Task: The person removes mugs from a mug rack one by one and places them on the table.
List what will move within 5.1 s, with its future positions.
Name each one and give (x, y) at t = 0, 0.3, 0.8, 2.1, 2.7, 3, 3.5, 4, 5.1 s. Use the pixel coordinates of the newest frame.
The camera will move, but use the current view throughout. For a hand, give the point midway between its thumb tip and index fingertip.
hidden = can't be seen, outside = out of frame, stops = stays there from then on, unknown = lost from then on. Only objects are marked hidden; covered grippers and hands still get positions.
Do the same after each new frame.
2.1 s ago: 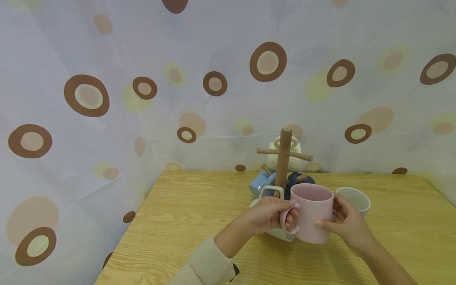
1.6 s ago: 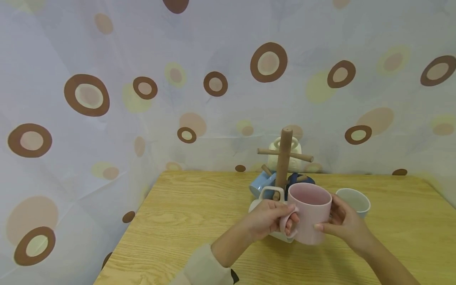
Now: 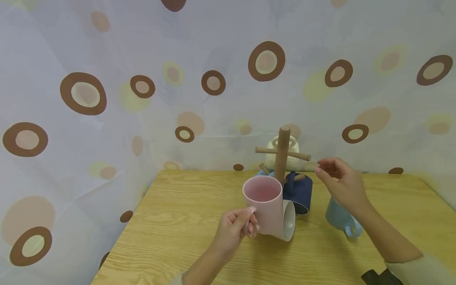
pink mug: (264, 204) (253, 201) (235, 200) (219, 200) (220, 201) (220, 202) (219, 202) (218, 201) (216, 204)
left hand: (258, 215) (249, 213) (235, 212) (226, 207) (226, 207) (225, 208) (225, 207) (225, 207) (221, 213)
right hand: (317, 166) (308, 160) (304, 157) stops

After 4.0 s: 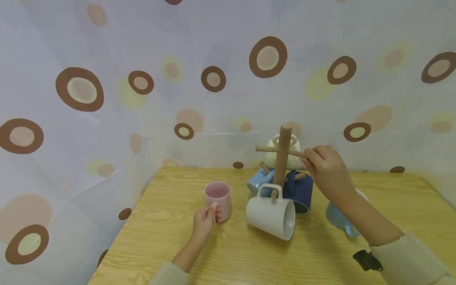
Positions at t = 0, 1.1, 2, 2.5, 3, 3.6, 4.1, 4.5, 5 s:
pink mug: (218, 200) (215, 204) (209, 196) stops
left hand: (224, 205) (220, 212) (215, 201) (235, 181) (250, 167) (263, 150) (267, 148) stops

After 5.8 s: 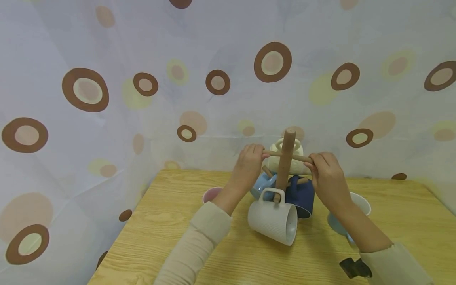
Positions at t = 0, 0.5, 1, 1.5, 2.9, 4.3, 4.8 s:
wooden mug rack: (284, 168) (285, 168) (286, 169) (287, 169) (290, 171) (293, 160) (294, 161)
cream mug with braided handle: (286, 158) (284, 159) (282, 159) (276, 158) (268, 157) (264, 168) (264, 170)
left hand: (270, 154) (271, 155) (272, 158) (276, 162) (286, 168) (302, 172) (302, 171)
right hand: (309, 160) (311, 159) (313, 158) (316, 157) (320, 152) (317, 147) (315, 146)

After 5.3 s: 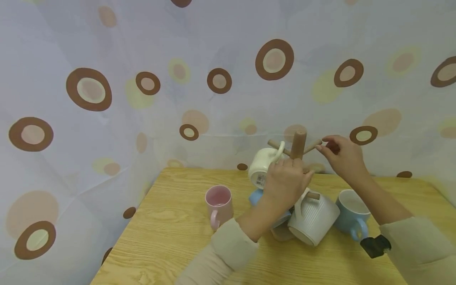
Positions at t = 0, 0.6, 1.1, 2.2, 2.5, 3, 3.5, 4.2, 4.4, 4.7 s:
wooden mug rack: (296, 157) (293, 170) stops
cream mug with braided handle: (264, 167) (264, 167) (264, 167) (270, 169) (269, 169) (268, 169) (266, 167) (258, 164) (256, 165) (254, 167)
left hand: (306, 171) (277, 160) (262, 153) (268, 160) (269, 161) (269, 162) (266, 159) (257, 156) (255, 157) (253, 159)
right hand: (321, 143) (326, 156) (313, 167) (305, 169) stops

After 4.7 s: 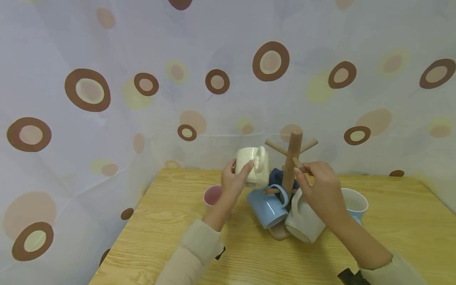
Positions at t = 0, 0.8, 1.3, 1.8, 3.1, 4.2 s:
cream mug with braided handle: (252, 166) (253, 176) (255, 179) (259, 185) (301, 208) (366, 204)
left hand: (250, 159) (249, 167) (252, 171) (256, 176) (266, 147) (274, 144)
right hand: (300, 170) (278, 178) (274, 181) (278, 188) (331, 222) (399, 223)

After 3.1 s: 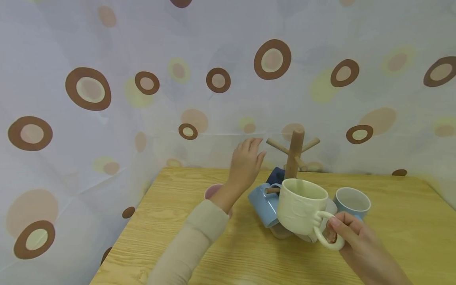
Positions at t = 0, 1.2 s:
cream mug with braided handle: (303, 208) (368, 204)
right hand: (333, 223) (402, 223)

